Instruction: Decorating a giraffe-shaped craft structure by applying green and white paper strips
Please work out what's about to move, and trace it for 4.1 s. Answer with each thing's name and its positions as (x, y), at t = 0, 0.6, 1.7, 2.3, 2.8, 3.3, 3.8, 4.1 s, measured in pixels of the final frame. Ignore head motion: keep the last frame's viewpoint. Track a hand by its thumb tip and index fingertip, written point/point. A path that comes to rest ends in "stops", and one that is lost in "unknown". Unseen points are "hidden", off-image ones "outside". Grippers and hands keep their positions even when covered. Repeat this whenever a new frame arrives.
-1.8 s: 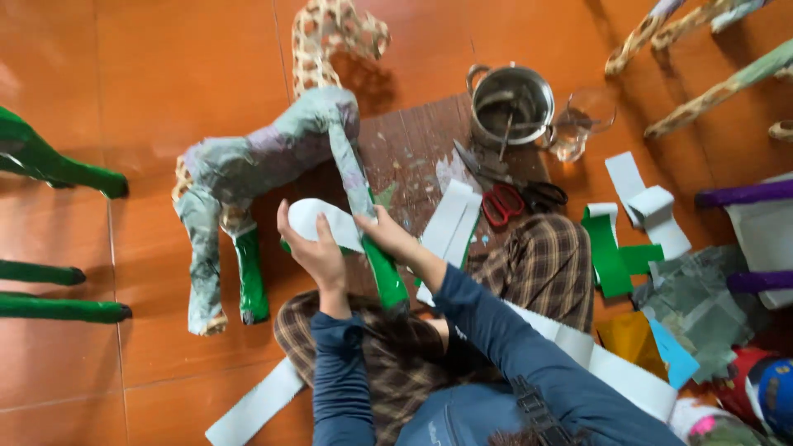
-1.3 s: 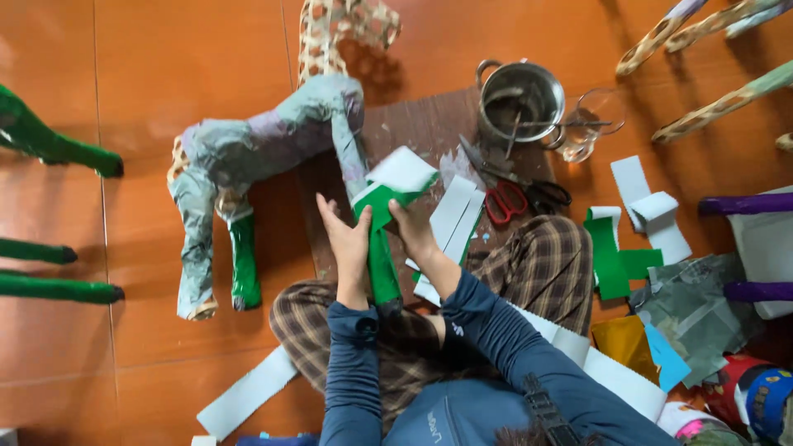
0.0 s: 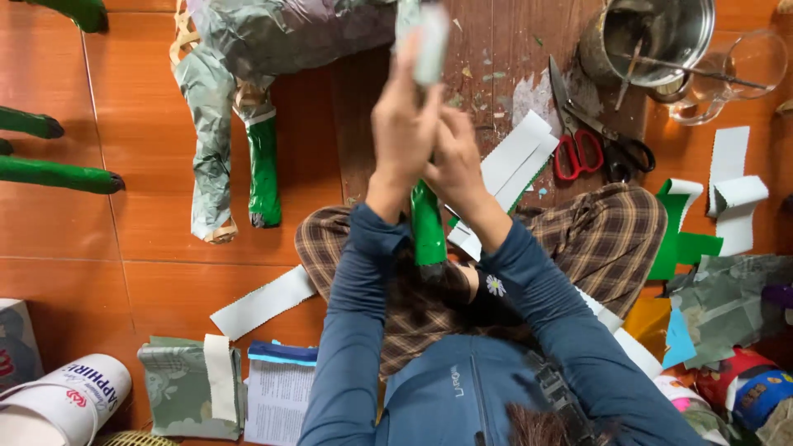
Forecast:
paper-covered bamboo giraffe figure: (304, 31) (315, 28) (312, 13) (320, 7) (322, 12) (322, 11) (333, 24) (324, 24)
green and white paper strip: (429, 50) (449, 104) (424, 112) (426, 108) (429, 109) stops
wooden glue stick: (628, 74) (628, 74) (628, 74) (628, 74) (676, 53) (664, 63) (478, 113) (444, 155)
left hand: (434, 93)/(412, 36) (446, 126)/(416, 101) (417, 102)/(413, 82) (418, 101)/(424, 96) (420, 100)/(424, 93) (414, 102)/(414, 74) (408, 107)/(410, 77) (372, 110)/(404, 78)
right hand: (418, 137)/(431, 101) (459, 116)/(474, 109) (555, 367)/(513, 342) outside (650, 83)/(671, 58) (687, 113)/(675, 96) (532, 165)/(518, 139) (502, 193)/(482, 176)

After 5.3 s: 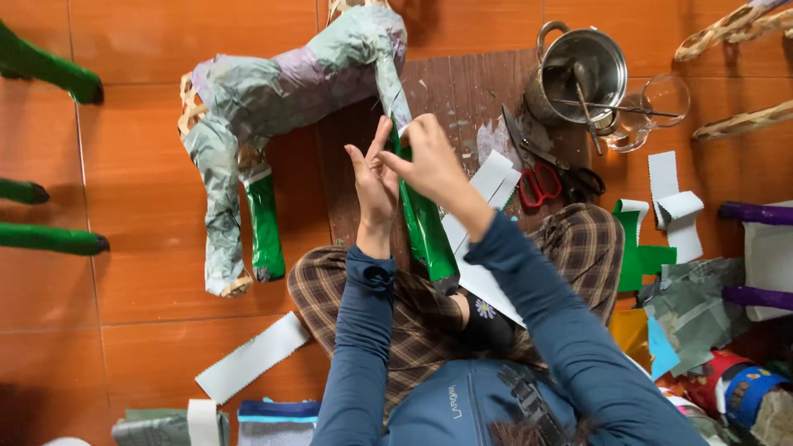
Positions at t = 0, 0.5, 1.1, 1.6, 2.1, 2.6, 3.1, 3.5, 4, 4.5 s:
paper-covered bamboo giraffe figure: (297, 89) (283, 79) (291, 95) (311, 96) (421, 84) (410, 83) (402, 84) (401, 86) (401, 80) (387, 67)
green and white paper strip: (396, 142) (390, 130) (389, 141) (397, 142) (509, 91) (483, 69) (474, 67) stops
left hand: (345, 148)/(386, 120) (385, 138)/(390, 111) (314, 154)/(323, 125) (197, 291)/(185, 277) (366, 226)/(368, 221) (354, 246)/(362, 238) (362, 244)/(361, 236) (366, 246)/(367, 239) (366, 243)/(366, 236) (362, 238)/(362, 232)
right hand: (387, 153)/(410, 143) (389, 130)/(399, 126) (388, 113)/(393, 113) (455, 239)/(413, 235) (567, 254)/(571, 252) (614, 306)/(616, 296) (627, 316)/(640, 311) (616, 298)/(635, 302) (639, 315)/(634, 316) (637, 315)/(639, 319)

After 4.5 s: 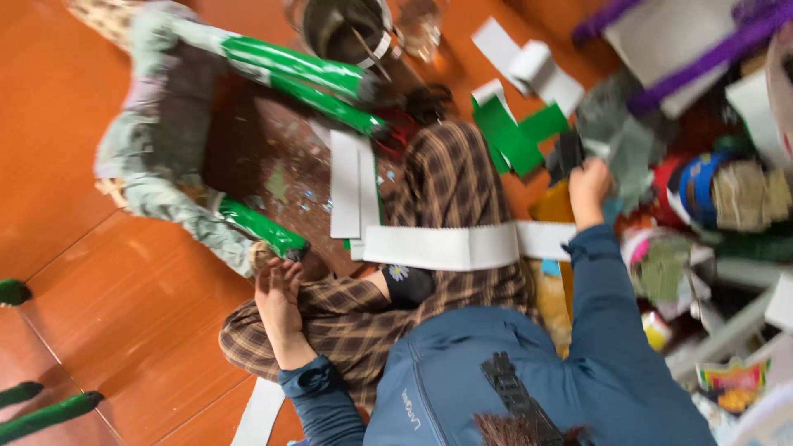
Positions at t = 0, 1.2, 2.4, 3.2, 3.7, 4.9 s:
paper-covered bamboo giraffe figure: (159, 118) (119, 105) (208, 206) (224, 212) (224, 207) (228, 203)
green and white paper strip: (245, 52) (223, 21) hidden hidden hidden hidden
dark gray paper piece: (566, 154) (486, 115) (319, 265) (278, 254) (280, 240) (293, 206)
left hand: (271, 266)/(271, 259) (325, 235)/(323, 222) (282, 285)/(290, 265) (291, 257)/(280, 248) (280, 235)/(279, 234) (269, 218)/(261, 210)
right hand: (579, 164)/(583, 167) (467, 158)/(466, 164) (325, 239)/(295, 207) (265, 243)/(267, 240) (262, 239)/(271, 233) (285, 215)/(284, 209)

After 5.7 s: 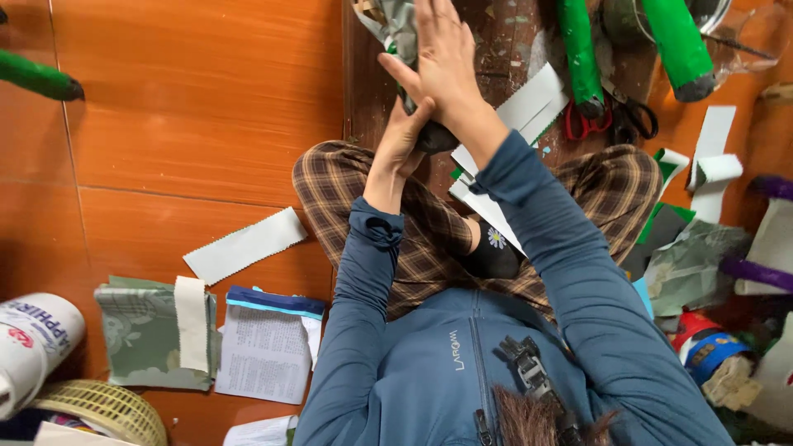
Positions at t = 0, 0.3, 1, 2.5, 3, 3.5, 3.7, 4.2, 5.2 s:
paper-covered bamboo giraffe figure: (399, 27) (405, 41) outside outside outside (397, 11) (399, 12) (406, 11) outside
dark gray paper piece: (434, 134) (431, 128) (413, 120) (416, 131) (424, 161) (419, 153) (433, 143) (435, 146) hidden
long green and white paper strip: (489, 211) (489, 211) (547, 228) (755, 100) (515, 94) (513, 81) (508, 80) (530, 95) (539, 59)
left hand: (430, 104)/(433, 84) (435, 95)/(431, 86) (407, 73)/(423, 84) (402, 88)/(416, 92) (418, 105)/(411, 87) (405, 120)/(398, 115) (399, 120)/(395, 112) (404, 121)/(388, 106) (453, 110)/(434, 95)
right hand: (383, 59)/outside (481, 111)/(492, 83) (571, 199)/(560, 187) (759, 124)/(787, 72) (438, 147)/(410, 120) (427, 155)/(422, 111) (477, 129)/(463, 158) (472, 115)/(481, 101) (442, 142)/(451, 86)

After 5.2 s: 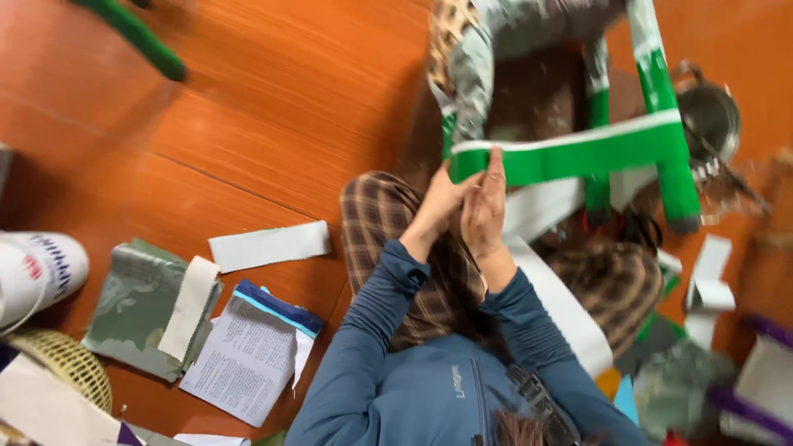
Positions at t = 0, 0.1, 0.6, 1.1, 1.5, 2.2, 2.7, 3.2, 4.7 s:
paper-covered bamboo giraffe figure: (520, 25) outside (531, 7) (463, 67) (470, 72) (488, 74) (579, 20) (498, 72) (473, 81)
dark gray paper piece: hidden hidden (464, 192) (462, 199) (461, 204) (466, 206) (470, 207) (462, 222) (466, 224)
long green and white paper strip: (564, 154) (561, 145) (529, 151) (476, 49) (495, 156) (524, 163) (517, 151) (436, 114) (462, 170)
left hand: (486, 173)/(471, 160) (472, 155)/(466, 149) (445, 157)/(426, 130) (503, 106)/(516, 85) (480, 167)/(462, 152) (467, 159)/(468, 161) (494, 173)/(458, 131) (452, 86)/(395, 65) (484, 184)/(446, 132)
right hand: (475, 190)/(492, 151) (474, 170)/(489, 139) (457, 147)/(456, 140) (458, 186)/(463, 149) (490, 153)/(492, 157) (463, 170)/(492, 140) (463, 134)/(459, 137) (454, 171)/(500, 127) (474, 113)/(444, 124)

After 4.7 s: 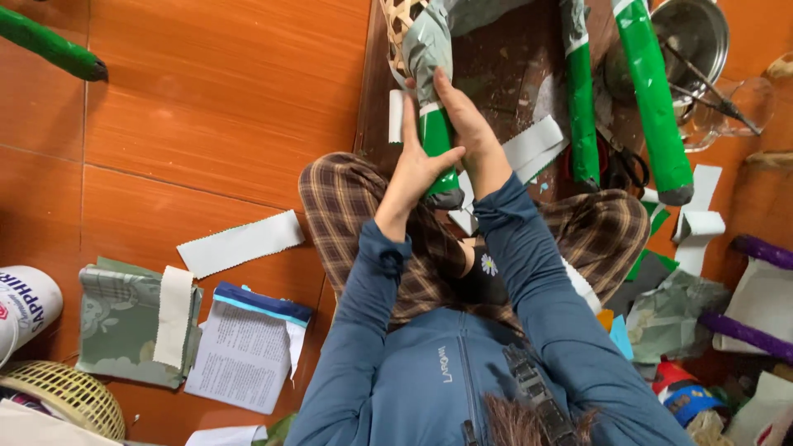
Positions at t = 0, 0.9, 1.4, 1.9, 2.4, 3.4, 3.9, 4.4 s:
paper-covered bamboo giraffe figure: (434, 31) outside outside outside outside outside outside outside
dark gray paper piece: (446, 198) (432, 190) (428, 174) (433, 179) (430, 170) (425, 205) (428, 198) (422, 188)
long green and white paper strip: (435, 139) (490, 53) (500, 52) (468, 68) (432, 73) (414, 134) (421, 118) (424, 113)
left hand: (460, 153)/(412, 96) (473, 95)/(441, 47) (464, 90)/(418, 51) (469, 94)/(423, 40) (465, 89)/(412, 39) (419, 36)/outside (416, 30)/outside outside
right hand: (438, 72)/(408, 87) (453, 95)/(457, 85) (485, 54)/(490, 72) (458, 65)/(466, 33) outside/(421, 16) (422, 81)/(421, 67) (426, 70)/(423, 55) (420, 59)/(425, 38)

